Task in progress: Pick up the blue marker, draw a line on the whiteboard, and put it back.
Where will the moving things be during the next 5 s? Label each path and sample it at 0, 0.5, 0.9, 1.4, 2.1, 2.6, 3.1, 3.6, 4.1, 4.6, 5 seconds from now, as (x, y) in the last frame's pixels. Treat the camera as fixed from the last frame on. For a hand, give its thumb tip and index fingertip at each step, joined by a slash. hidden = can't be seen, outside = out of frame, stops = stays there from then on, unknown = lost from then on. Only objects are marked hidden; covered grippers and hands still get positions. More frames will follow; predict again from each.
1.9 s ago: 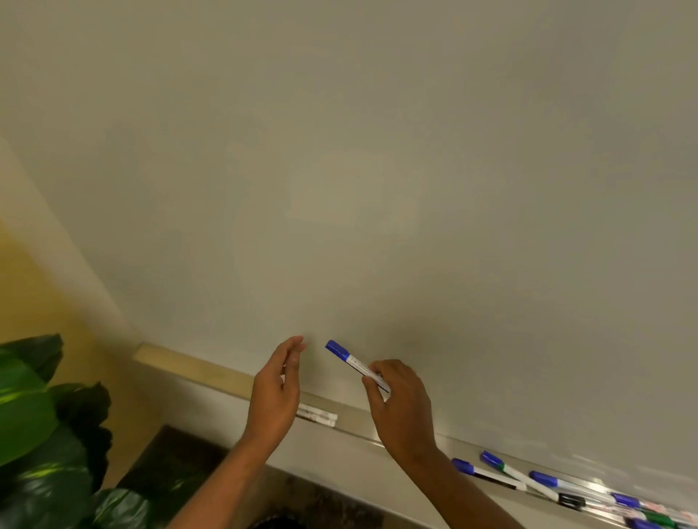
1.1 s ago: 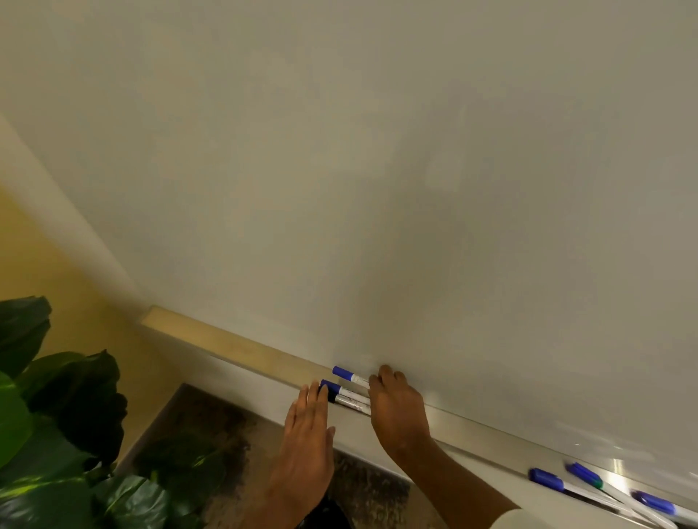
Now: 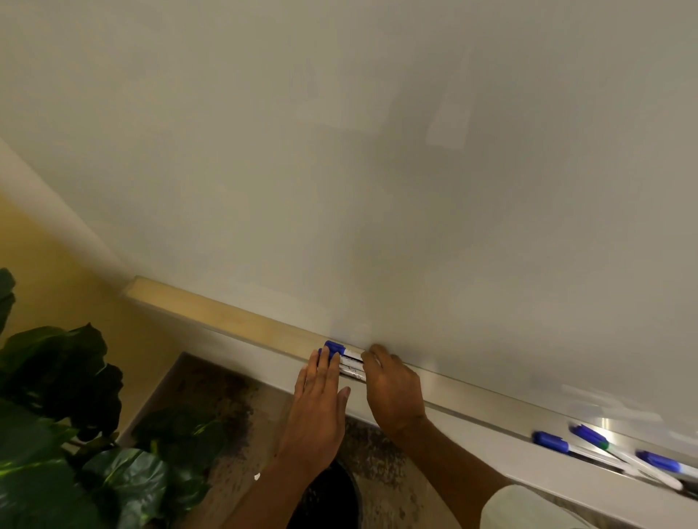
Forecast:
blue marker: (578, 452) (578, 452) (578, 452) (578, 452) (572, 451) (573, 432) (651, 416) outside outside hidden hidden
left hand: (346, 390)/(335, 350) (421, 414)/(394, 364) (521, 447)/(491, 388) (589, 484)/(542, 416) (582, 482)/(539, 426) (564, 444)/(545, 405) (620, 384)/(621, 378) outside outside unknown
right hand: (364, 392)/(367, 365) (435, 410)/(435, 388) (555, 451)/(544, 429) (577, 482)/(578, 449) (560, 474)/(564, 450) (569, 438)/(564, 421) (632, 412)/(637, 387) outside outside unknown

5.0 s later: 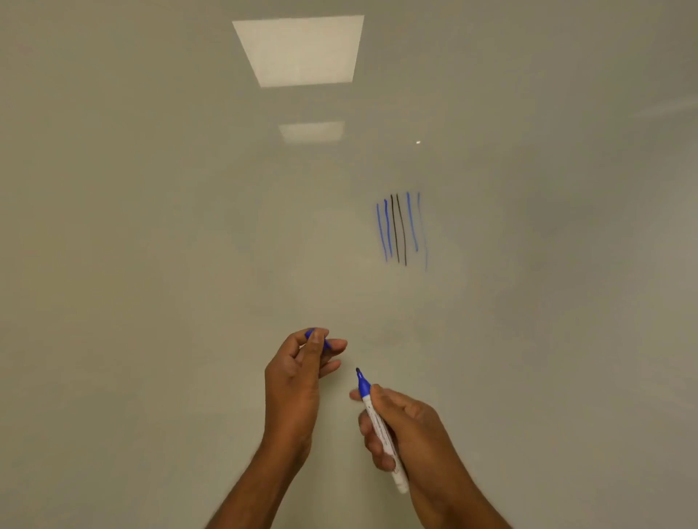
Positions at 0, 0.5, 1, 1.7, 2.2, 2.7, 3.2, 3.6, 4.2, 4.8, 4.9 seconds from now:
blue marker: (382, 431) (424, 305) (414, 271) (391, 240) (396, 260) (395, 284) (390, 322) (361, 335) (334, 369) (250, 515) outside
left hand: (313, 335)/(328, 334) (337, 290)/(338, 270) (352, 262)/(347, 233) (358, 262)/(355, 242) (358, 264)/(354, 242) (357, 264)/(352, 243) (312, 272)/(322, 262) (306, 300)/(325, 285) (285, 337)/(305, 325) (188, 497)/(219, 481) outside/(201, 517)
right hand: (372, 389)/(350, 395) (404, 303)/(399, 277) (394, 254)/(394, 251) (374, 237)/(383, 218) (379, 251)/(385, 234) (386, 272)/(391, 254) (377, 322)/(371, 300) (357, 333)/(343, 313) (328, 363)/(317, 351) (247, 526)/(244, 515) outside

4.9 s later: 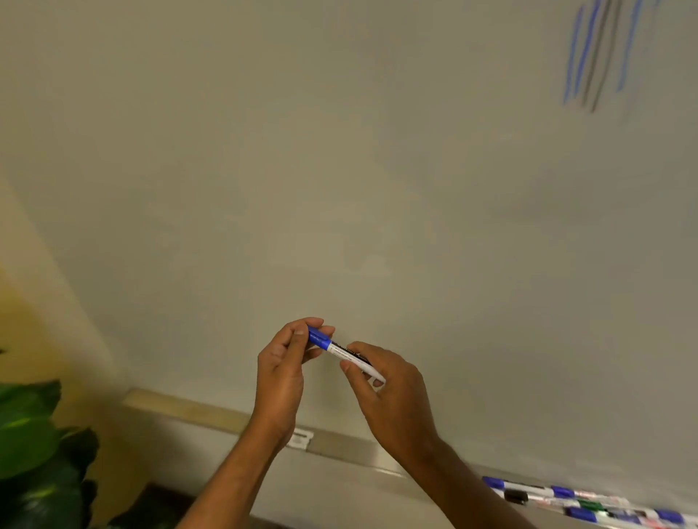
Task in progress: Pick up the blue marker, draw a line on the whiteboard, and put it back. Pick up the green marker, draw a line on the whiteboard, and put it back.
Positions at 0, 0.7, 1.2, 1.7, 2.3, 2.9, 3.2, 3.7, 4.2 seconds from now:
blue marker: (346, 354) (278, 520) outside outside hidden hidden hidden hidden hidden
left hand: (299, 328)/(324, 325) (213, 510)/(207, 483) outside outside (235, 520)/(226, 492) (364, 473)/(351, 435) (413, 469)/(397, 430) (444, 482)/(421, 440) (439, 478)/(420, 447)
right hand: (345, 361)/(344, 350) (285, 528)/(284, 515) outside outside outside/(283, 510) (397, 500)/(400, 474) (447, 492)/(453, 462) (468, 484)/(478, 460) (460, 508)/(456, 482)

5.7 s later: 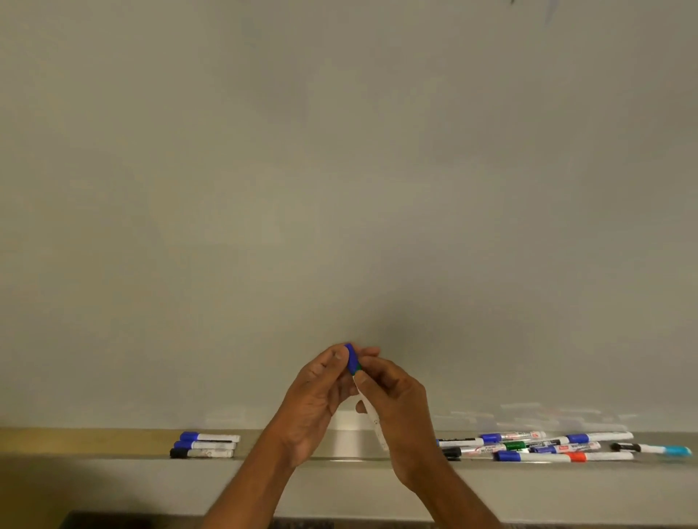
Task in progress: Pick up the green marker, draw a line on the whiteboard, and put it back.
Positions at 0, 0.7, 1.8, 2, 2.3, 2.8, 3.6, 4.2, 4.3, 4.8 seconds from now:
green marker with blue cap: (366, 398) (386, 344) outside outside outside (504, 23) (477, 68) (439, 95) (426, 101) (416, 126)
left hand: (340, 352)/(360, 353) (350, 256)/(373, 263) (364, 10)/outside (369, 14)/outside (382, 18)/outside (383, 16)/outside (379, 13)/outside outside outside (329, 31)/(360, 7)
right hand: (358, 374)/(354, 358) (383, 297)/(360, 345) outside outside outside outside (453, 29)/(458, 28) (430, 60)/(411, 13) (419, 77)/(399, 17) (425, 96)/(403, 48)

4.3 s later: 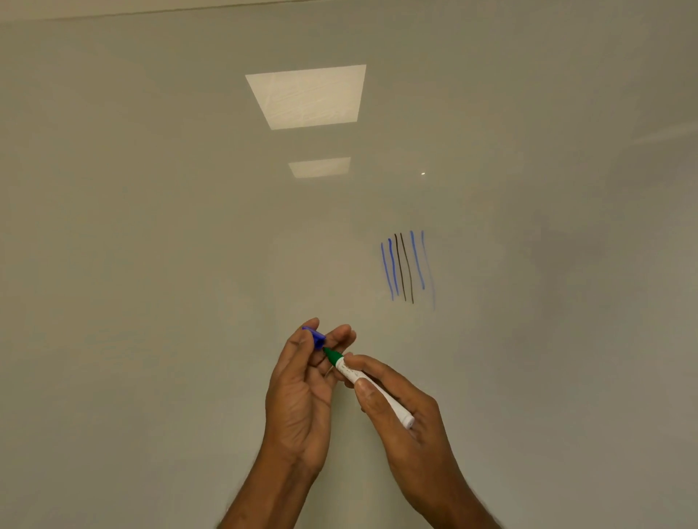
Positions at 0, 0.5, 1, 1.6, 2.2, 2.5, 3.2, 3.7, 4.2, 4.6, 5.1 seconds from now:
green marker with blue cap: (370, 387) (369, 395) (374, 410) (376, 424) (360, 459) (331, 513) outside outside outside outside outside
left hand: (305, 335)/(320, 323) (319, 358)/(333, 338) (325, 372)/(335, 353) (329, 388)/(338, 366) (314, 425)/(325, 402) (281, 479)/(303, 458) outside outside outside outside outside
right hand: (362, 389)/(351, 359) (366, 396)/(354, 370) (370, 409)/(358, 382) (371, 422)/(361, 398) (360, 473)/(358, 456) outside/(330, 501) outside outside outside outside outside

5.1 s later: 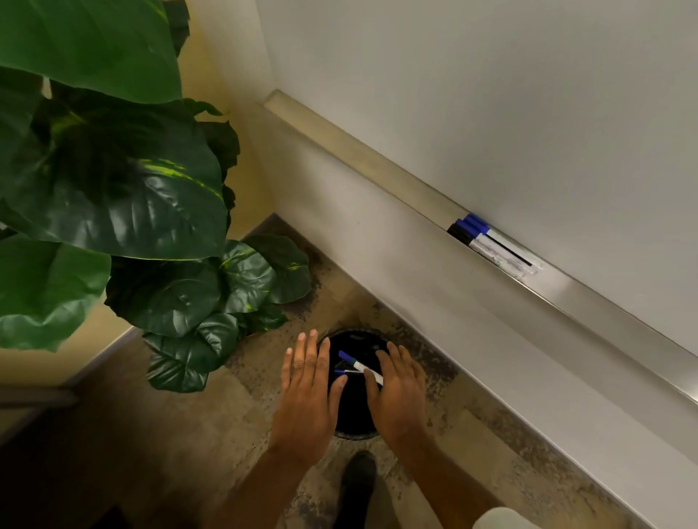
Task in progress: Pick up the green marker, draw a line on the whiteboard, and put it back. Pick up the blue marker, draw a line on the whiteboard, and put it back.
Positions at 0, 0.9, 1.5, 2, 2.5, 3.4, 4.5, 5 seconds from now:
green marker with blue cap: (363, 369) hidden hidden hidden hidden (609, 510) (609, 510) hidden
left hand: (340, 374)/(324, 339) (433, 356)/(407, 305) outside outside outside outside outside outside
right hand: (370, 369)/(378, 358) (473, 377)/(488, 344) outside outside outside outside outside outside

